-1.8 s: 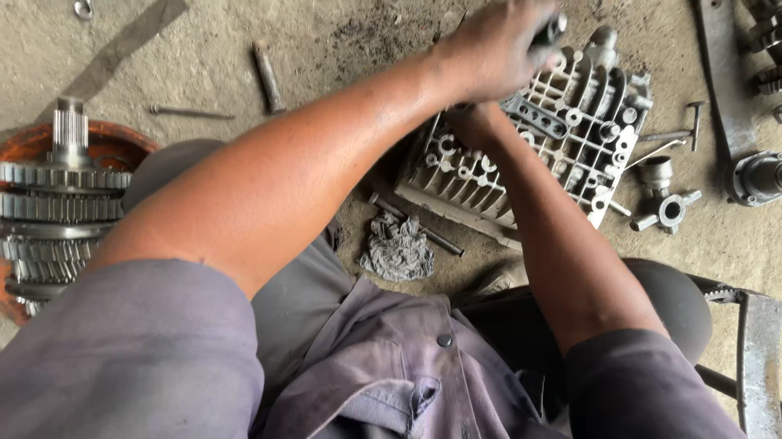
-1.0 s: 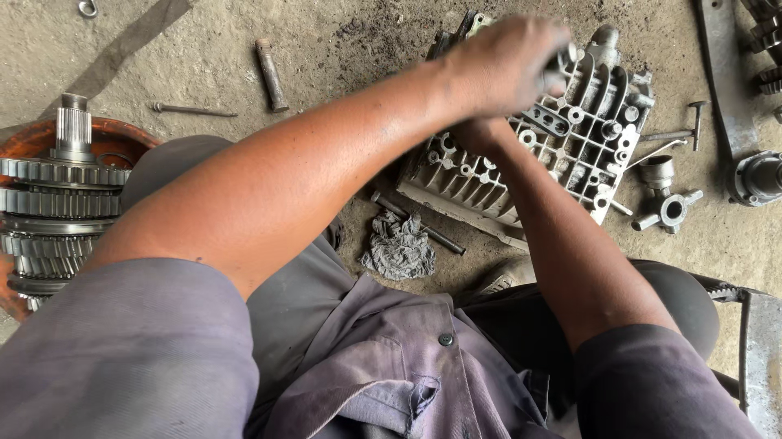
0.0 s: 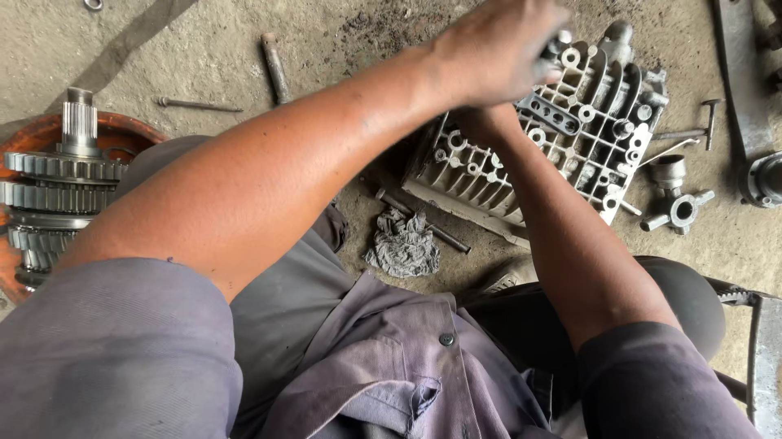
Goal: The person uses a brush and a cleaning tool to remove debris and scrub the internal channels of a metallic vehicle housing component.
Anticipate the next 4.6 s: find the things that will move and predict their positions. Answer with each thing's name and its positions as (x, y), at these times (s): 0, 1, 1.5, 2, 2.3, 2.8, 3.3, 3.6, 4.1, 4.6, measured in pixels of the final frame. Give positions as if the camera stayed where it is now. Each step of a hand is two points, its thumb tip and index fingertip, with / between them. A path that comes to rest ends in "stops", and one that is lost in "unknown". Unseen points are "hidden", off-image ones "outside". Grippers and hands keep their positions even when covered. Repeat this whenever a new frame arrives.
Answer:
screwdriver-like metal cleaning tool: (553, 48) (566, 83) (570, 63) (591, 55) (573, 100) (461, 175) stops
left hand: (560, 71)/(560, 37) (559, 100)/(554, 69) (567, 84)/(559, 59) (590, 73)/(584, 45) (546, 103)/(560, 86) (454, 243)/(460, 236) (441, 241)/(440, 234) (459, 244)/(455, 240) (481, 247)/(479, 237) (459, 248)/(473, 248)
right hand: (453, 110)/(453, 96) (451, 94)/(446, 84) (469, 96)/(463, 88) (476, 78)/(469, 71) (473, 91)/(466, 84) (472, 135)/(463, 121) (465, 124)/(469, 117) (452, 134)/(465, 134) (464, 123)/(460, 113) (471, 136)/(465, 116)

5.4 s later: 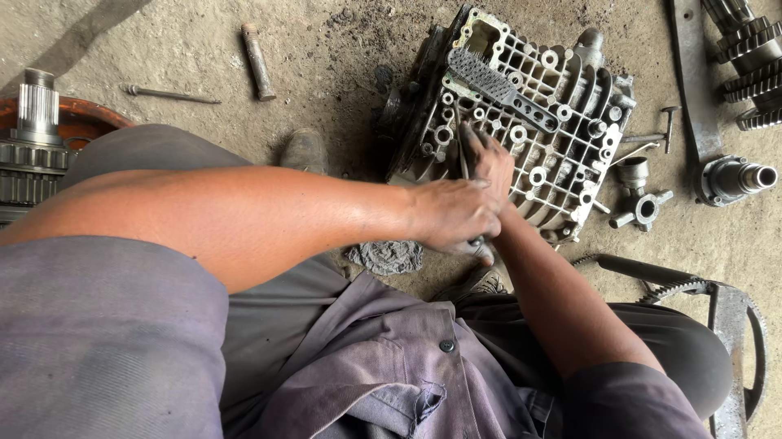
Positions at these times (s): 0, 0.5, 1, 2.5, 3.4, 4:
screwdriver-like metal cleaning tool: (466, 174) (455, 187) (438, 158) (572, 118) (579, 96) (575, 73)
left hand: (479, 267)/(464, 236) (471, 287)/(457, 256) (437, 165)/(420, 152) (588, 150)/(562, 139) (579, 127)/(577, 128) (597, 103)/(589, 97)
right hand: (456, 141)/(464, 123) (464, 156)/(459, 134) (522, 135)/(542, 105) (499, 109)/(506, 110) (490, 120)/(492, 117) (497, 112)/(497, 108)

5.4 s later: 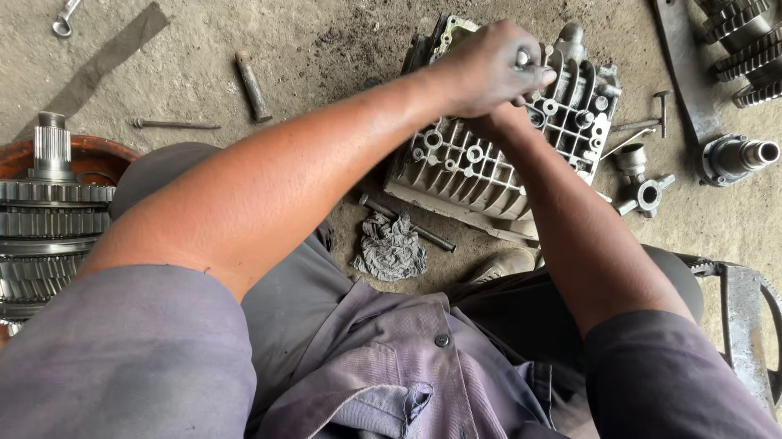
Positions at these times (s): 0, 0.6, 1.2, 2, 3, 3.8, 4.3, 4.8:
screwdriver-like metal cleaning tool: (519, 62) (529, 109) (524, 50) (533, 107) (537, 122) (538, 91) (522, 66) (542, 94)
left hand: (540, 76)/(524, 85) (545, 124)/(525, 124) (551, 68)/(529, 63) (550, 124)/(519, 119) (548, 143)/(521, 136) (552, 111)/(539, 102) (523, 88)/(523, 94) (541, 108)/(540, 112)
right hand: (456, 99)/(458, 89) (458, 106)/(461, 92) (461, 118)/(459, 101) (511, 99)/(500, 119) (455, 105)/(457, 105) (450, 93)/(451, 99) (440, 109)/(445, 114) (455, 95)/(463, 103)

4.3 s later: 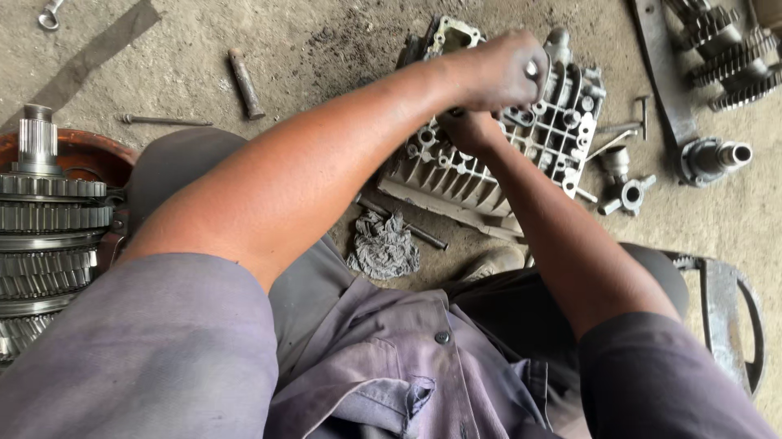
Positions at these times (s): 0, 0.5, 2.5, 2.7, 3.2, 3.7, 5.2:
screwdriver-like metal cleaning tool: (529, 71) (548, 100) hidden (523, 107) (527, 100) (538, 161) (542, 92)
left hand: (530, 93)/(531, 99) (548, 112)/(546, 117) (524, 85)/(502, 90) (542, 133)/(520, 129) (545, 113)/(528, 115) (547, 160)/(530, 162) (573, 109)/(550, 90)
right hand: (446, 111)/(451, 116) (461, 98)/(468, 105) (454, 99)/(463, 102) (450, 106)/(453, 97) (469, 108)/(473, 107) (474, 119)/(477, 115) (443, 102)/(453, 89)

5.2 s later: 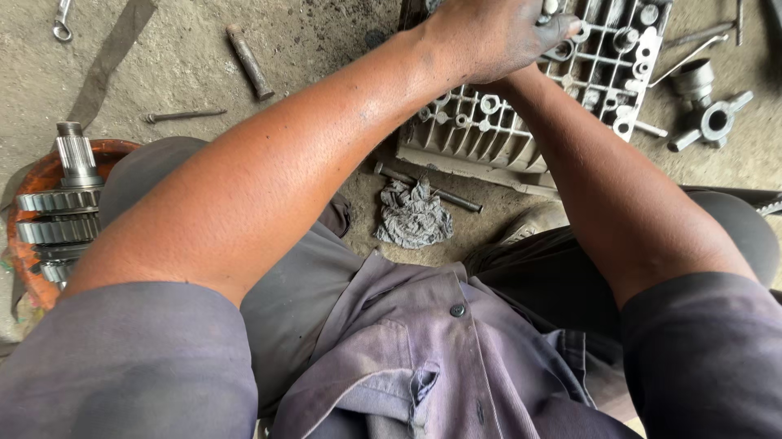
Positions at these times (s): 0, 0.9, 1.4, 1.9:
left hand: (579, 21)/(550, 5) (565, 19)/(534, 25) (560, 31)/(531, 33) (582, 50)/(556, 44)
right hand: (438, 52)/(447, 33) (447, 45)/(453, 44) (447, 42)/(445, 44) (440, 46)/(438, 53)

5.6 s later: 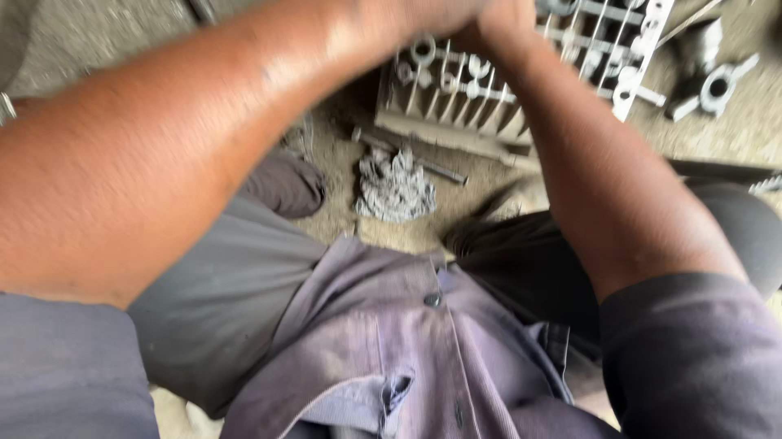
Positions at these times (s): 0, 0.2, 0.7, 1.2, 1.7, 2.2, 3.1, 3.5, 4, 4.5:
screwdriver-like metal cleaning tool: hidden outside outside outside (570, 40) (599, 4) outside outside outside outside
left hand: (528, 2)/(507, 9) outside outside outside (598, 80)/(575, 54) (604, 42)/(609, 0) outside outside outside outside/(599, 0)
right hand: (446, 4)/(456, 17) (420, 14)/(430, 29) (446, 14)/(455, 31) (452, 22)/(465, 13) (534, 14)/(548, 34) (447, 37)/(454, 14) (450, 9)/(446, 10) (430, 40)/(427, 44) (445, 50)/(450, 51) (490, 1)/(484, 7)

